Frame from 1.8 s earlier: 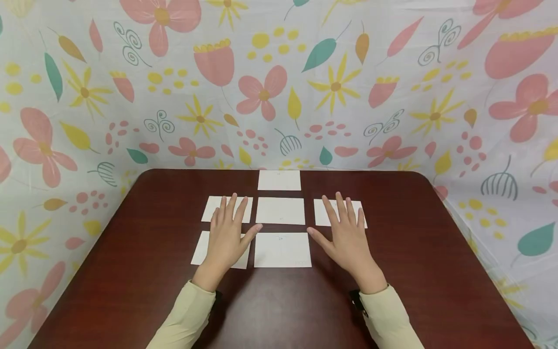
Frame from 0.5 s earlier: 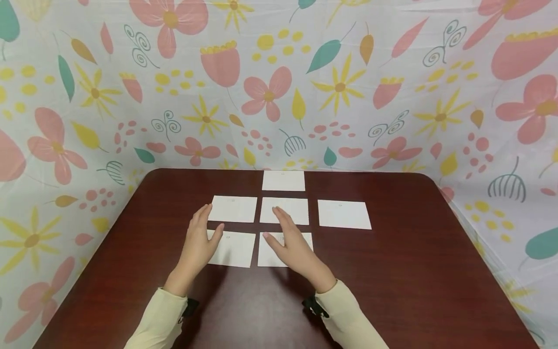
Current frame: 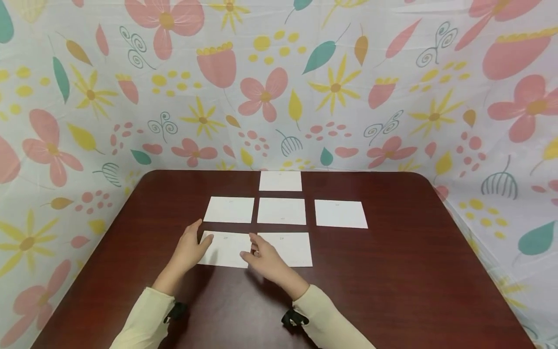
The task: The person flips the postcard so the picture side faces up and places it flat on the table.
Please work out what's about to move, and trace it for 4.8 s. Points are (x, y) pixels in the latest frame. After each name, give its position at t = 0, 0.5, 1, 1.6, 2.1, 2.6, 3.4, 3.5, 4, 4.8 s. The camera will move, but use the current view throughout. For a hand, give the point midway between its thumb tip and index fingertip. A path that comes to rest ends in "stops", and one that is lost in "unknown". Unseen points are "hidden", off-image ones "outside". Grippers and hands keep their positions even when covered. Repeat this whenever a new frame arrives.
cream postcard with red text and white back: (223, 248) (223, 249) (223, 250) (221, 243) (221, 241) (219, 232) (215, 224) (215, 223) (217, 223) (221, 230)
left hand: (214, 227) (215, 235) (215, 234) (208, 234) (208, 234) (203, 225) (193, 215) (192, 214) (195, 217) (202, 227)
right hand: (255, 242) (254, 244) (252, 242) (257, 238) (258, 237) (256, 229) (251, 224) (251, 224) (256, 221) (258, 227)

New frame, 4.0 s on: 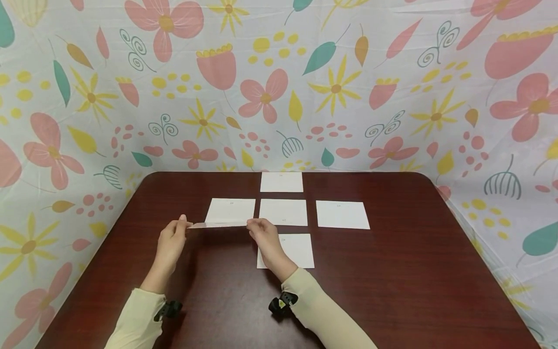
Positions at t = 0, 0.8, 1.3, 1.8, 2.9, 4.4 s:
cream postcard with red text and white back: (218, 225) (222, 231) (221, 235) (220, 240) (222, 245) (220, 246)
left hand: (196, 219) (203, 229) (204, 230) (206, 235) (210, 239) (260, 235)
right hand: (257, 222) (259, 229) (259, 231) (258, 237) (255, 243) (311, 218)

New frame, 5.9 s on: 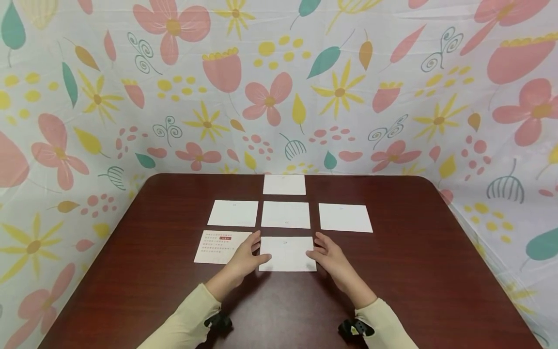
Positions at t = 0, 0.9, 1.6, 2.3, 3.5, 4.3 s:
teal postcard with white text and white back: (288, 254) (287, 247) (287, 244) (287, 240) (288, 245) (288, 246)

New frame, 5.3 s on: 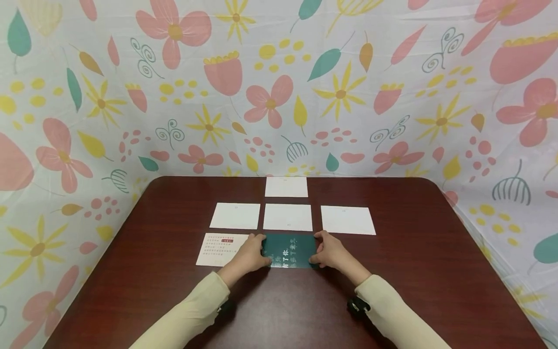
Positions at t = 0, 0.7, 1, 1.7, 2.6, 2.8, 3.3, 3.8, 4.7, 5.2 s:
left hand: (278, 249) (254, 225) (238, 216) (223, 211) (223, 211) (221, 210) (217, 209) (220, 210) (219, 206) (218, 202)
right hand: (321, 248) (285, 221) (270, 214) (260, 213) (260, 214) (259, 213) (264, 208) (268, 207) (271, 207) (272, 203)

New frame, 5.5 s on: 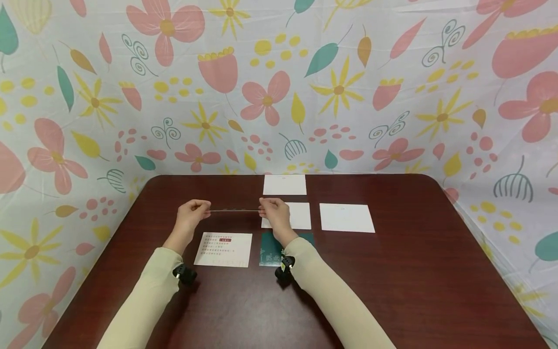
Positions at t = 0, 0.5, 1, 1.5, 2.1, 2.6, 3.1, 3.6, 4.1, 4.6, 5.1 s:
left hand: (218, 204) (218, 205) (218, 205) (220, 205) (220, 208) (222, 210) (222, 208) (240, 200) (262, 199) (270, 206) (271, 208)
right hand: (270, 200) (269, 204) (267, 205) (263, 208) (261, 212) (260, 213) (260, 207) (286, 198) (309, 199) (319, 208) (323, 211)

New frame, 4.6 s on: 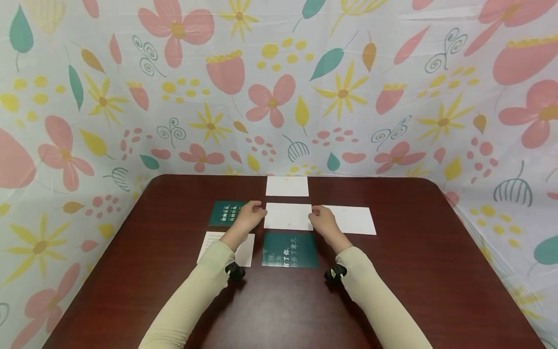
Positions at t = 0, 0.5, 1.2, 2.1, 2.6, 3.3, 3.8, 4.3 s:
teal postcard with four large characters and white back: (289, 216) (289, 216) (288, 215) (292, 211) (289, 204) stops
right hand: (321, 209) (325, 212) (324, 211) (326, 205) (324, 199) (325, 197) (324, 201) (324, 204)

